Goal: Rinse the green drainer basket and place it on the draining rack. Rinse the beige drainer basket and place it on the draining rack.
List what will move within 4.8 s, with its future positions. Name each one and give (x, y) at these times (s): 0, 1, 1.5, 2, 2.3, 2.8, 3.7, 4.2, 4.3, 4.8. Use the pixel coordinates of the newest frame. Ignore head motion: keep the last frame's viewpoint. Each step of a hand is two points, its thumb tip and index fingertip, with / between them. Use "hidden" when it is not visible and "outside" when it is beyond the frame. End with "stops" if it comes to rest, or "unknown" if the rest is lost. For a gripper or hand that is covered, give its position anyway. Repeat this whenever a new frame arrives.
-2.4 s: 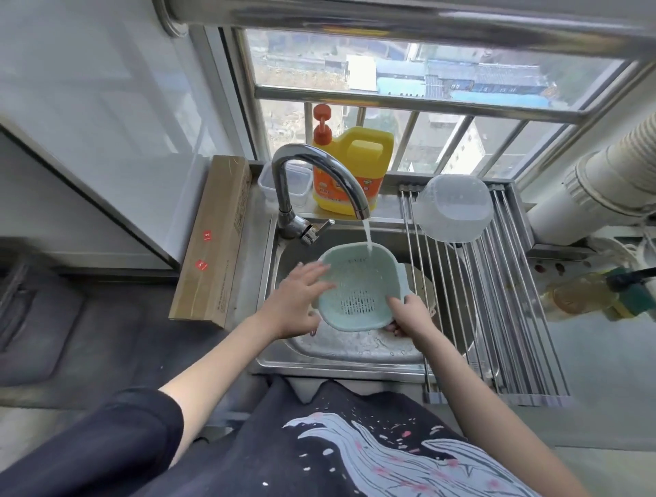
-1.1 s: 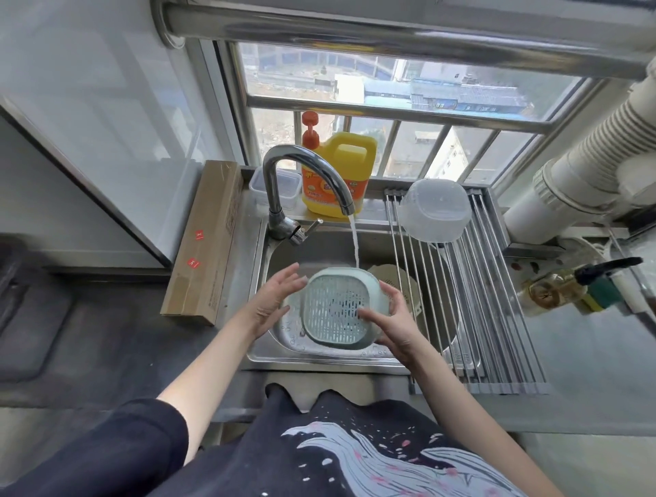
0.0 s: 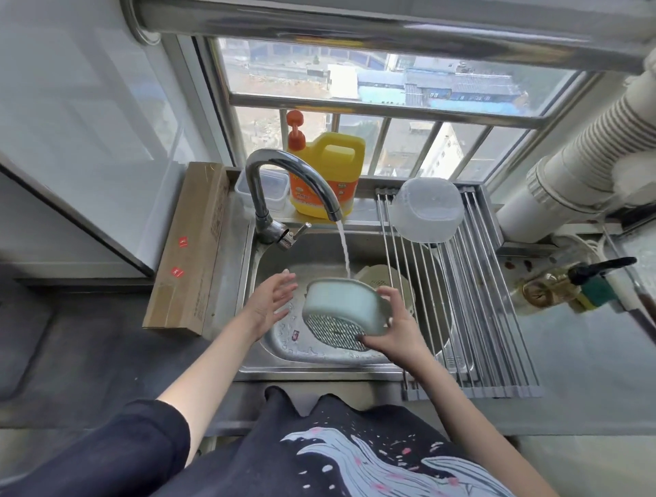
green drainer basket: (343, 313) (446, 267) stops
beige drainer basket: (387, 284) (387, 284) (382, 293) (366, 288) (325, 281) (332, 277) (346, 288) (353, 294) (353, 296) (337, 282)
left hand: (289, 273)/(299, 276) (422, 271)/(406, 260) (303, 296)/(308, 299) (284, 315)/(288, 314) (298, 281)/(291, 283) (302, 279)/(298, 274) (303, 270)/(307, 277) (308, 281)/(314, 286) (308, 278)/(314, 283) (305, 248)/(307, 254)
right hand: (358, 339)/(372, 293) (479, 256)/(490, 251) (358, 338)/(361, 320) (365, 327)/(361, 324) (349, 327)/(340, 313) (362, 263)/(369, 261) (381, 270)/(374, 272) (387, 270)/(381, 271) (387, 276)/(381, 277) (366, 278)/(361, 281)

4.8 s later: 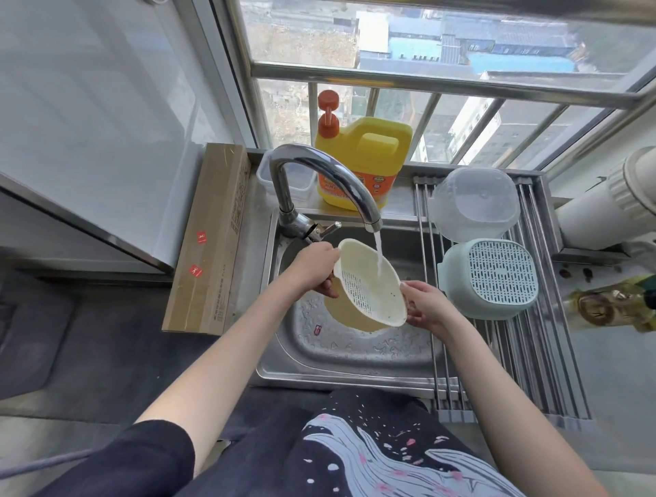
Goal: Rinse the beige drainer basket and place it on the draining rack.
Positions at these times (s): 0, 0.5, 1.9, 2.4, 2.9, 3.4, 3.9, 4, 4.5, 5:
beige drainer basket: (366, 287) (361, 269) (394, 300) (387, 282) (411, 289) (393, 295) (345, 280) (346, 272) (368, 263) (392, 261)
left hand: (334, 253)/(335, 261) (331, 251)/(325, 266) (352, 275)/(352, 280) (344, 263)/(347, 260) (365, 288)/(370, 284) (355, 272)/(353, 278) (325, 264)/(322, 250) (321, 263)/(319, 247) (321, 274)/(319, 263) (352, 271)/(347, 262)
right hand: (399, 284)/(393, 286) (394, 265)/(395, 264) (437, 277)/(444, 263) (434, 258)/(430, 254) (456, 259)/(451, 252) (433, 277)/(424, 274) (377, 277)/(375, 276) (382, 268)/(381, 267) (412, 251)/(411, 250) (425, 225)/(423, 222)

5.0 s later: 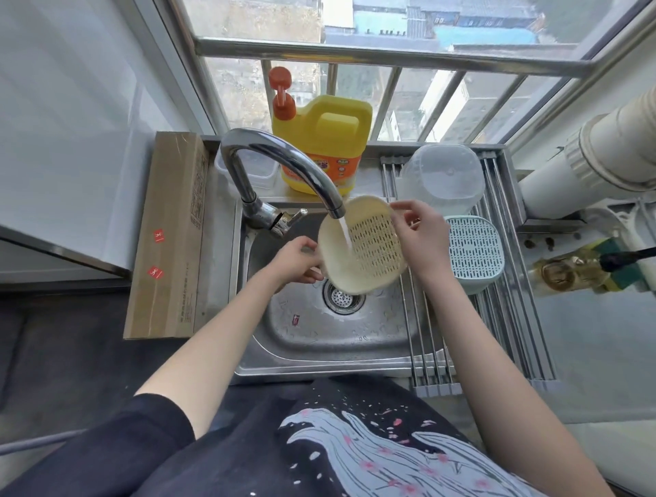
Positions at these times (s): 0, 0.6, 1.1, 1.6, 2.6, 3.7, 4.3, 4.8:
beige drainer basket: (363, 245) (373, 280) (344, 247) (347, 228) (313, 269) (316, 265) (345, 280) (351, 267)
left hand: (323, 258)/(318, 250) (338, 266)/(330, 267) (312, 233)/(310, 231) (306, 228)/(306, 229) (277, 285)/(279, 282) (284, 277)/(285, 273) (308, 271)/(305, 276) (313, 274)/(313, 291)
right hand: (392, 207)/(390, 204) (416, 252)/(409, 257) (386, 266)/(379, 262) (391, 254)/(380, 251) (364, 250)/(349, 248) (355, 249)/(356, 255) (373, 256)/(375, 266) (376, 276)/(367, 287)

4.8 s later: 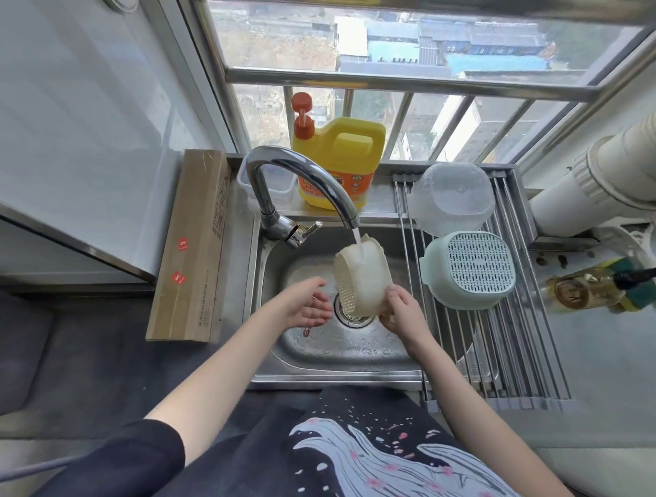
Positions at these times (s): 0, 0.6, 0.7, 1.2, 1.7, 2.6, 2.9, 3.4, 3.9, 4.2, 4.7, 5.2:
beige drainer basket: (363, 278) (368, 284) (371, 279) (361, 277) (360, 279) (359, 267) (362, 268) (357, 262) (367, 262) (358, 258) (354, 250) (361, 272)
left hand: (326, 284)/(325, 300) (310, 268)/(322, 290) (316, 266)/(337, 284) (344, 265)/(350, 251) (334, 247)/(344, 250) (348, 242)/(356, 241) (340, 219)/(357, 233) (354, 249)/(359, 249) (337, 216)/(354, 233) (344, 241)/(353, 246) (313, 235)/(325, 236) (326, 230)/(342, 244)
right hand: (387, 287)/(378, 298) (391, 301)/(375, 295) (377, 299)/(364, 295) (359, 311)/(347, 307) (368, 308)/(349, 315) (382, 267)/(348, 297) (383, 269)/(355, 282) (369, 273)/(351, 286) (379, 264)/(358, 281) (385, 266)/(350, 284) (383, 271)/(363, 285) (383, 265)/(374, 270)

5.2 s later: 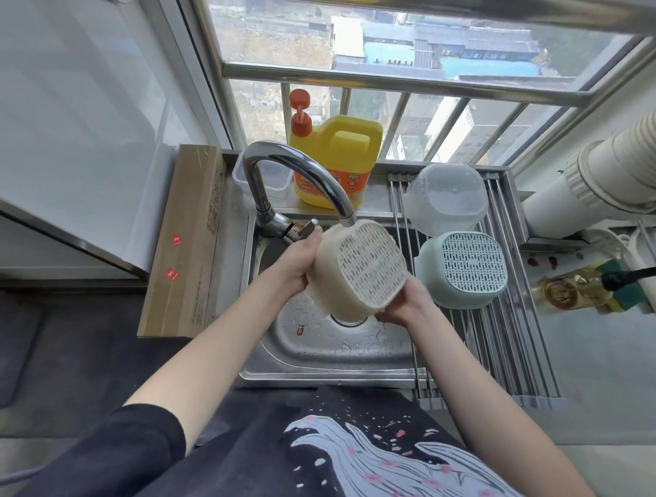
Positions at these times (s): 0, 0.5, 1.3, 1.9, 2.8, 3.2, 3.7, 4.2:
beige drainer basket: (357, 271) (354, 269) (346, 285) (348, 288) (345, 291) (345, 289) (340, 292) (341, 308)
left hand: (322, 228)/(337, 242) (325, 231)/(330, 250) (308, 282)/(313, 261) (315, 261)/(306, 276) (328, 211)/(337, 221) (323, 217)/(320, 215) (290, 200)/(309, 235) (314, 299)/(296, 316)
right hand: (378, 264)/(369, 269) (394, 243)/(373, 245) (375, 280)/(368, 254) (384, 267)/(380, 275) (382, 290)/(381, 301) (382, 289)/(380, 307) (375, 288)/(378, 281) (377, 318)/(373, 292)

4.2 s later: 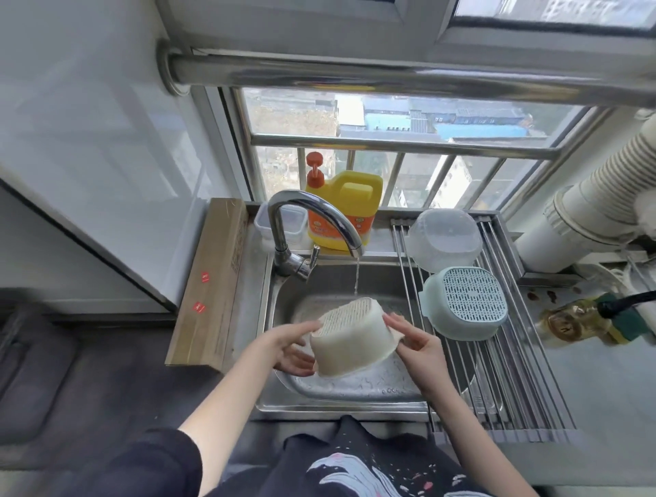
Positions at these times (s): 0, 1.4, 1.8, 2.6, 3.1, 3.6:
beige drainer basket: (353, 336) (374, 308) (371, 338) (370, 340) (453, 377) (484, 384)
left hand: (327, 328)/(310, 348) (341, 331)/(329, 283) (348, 324)/(330, 325) (322, 336)/(333, 319) (409, 353)/(409, 363) (437, 387)/(441, 380)
right hand: (387, 345)/(381, 319) (381, 340)/(417, 295) (401, 325)/(413, 322) (399, 360)/(404, 332) (500, 348)/(489, 367) (514, 365)/(513, 363)

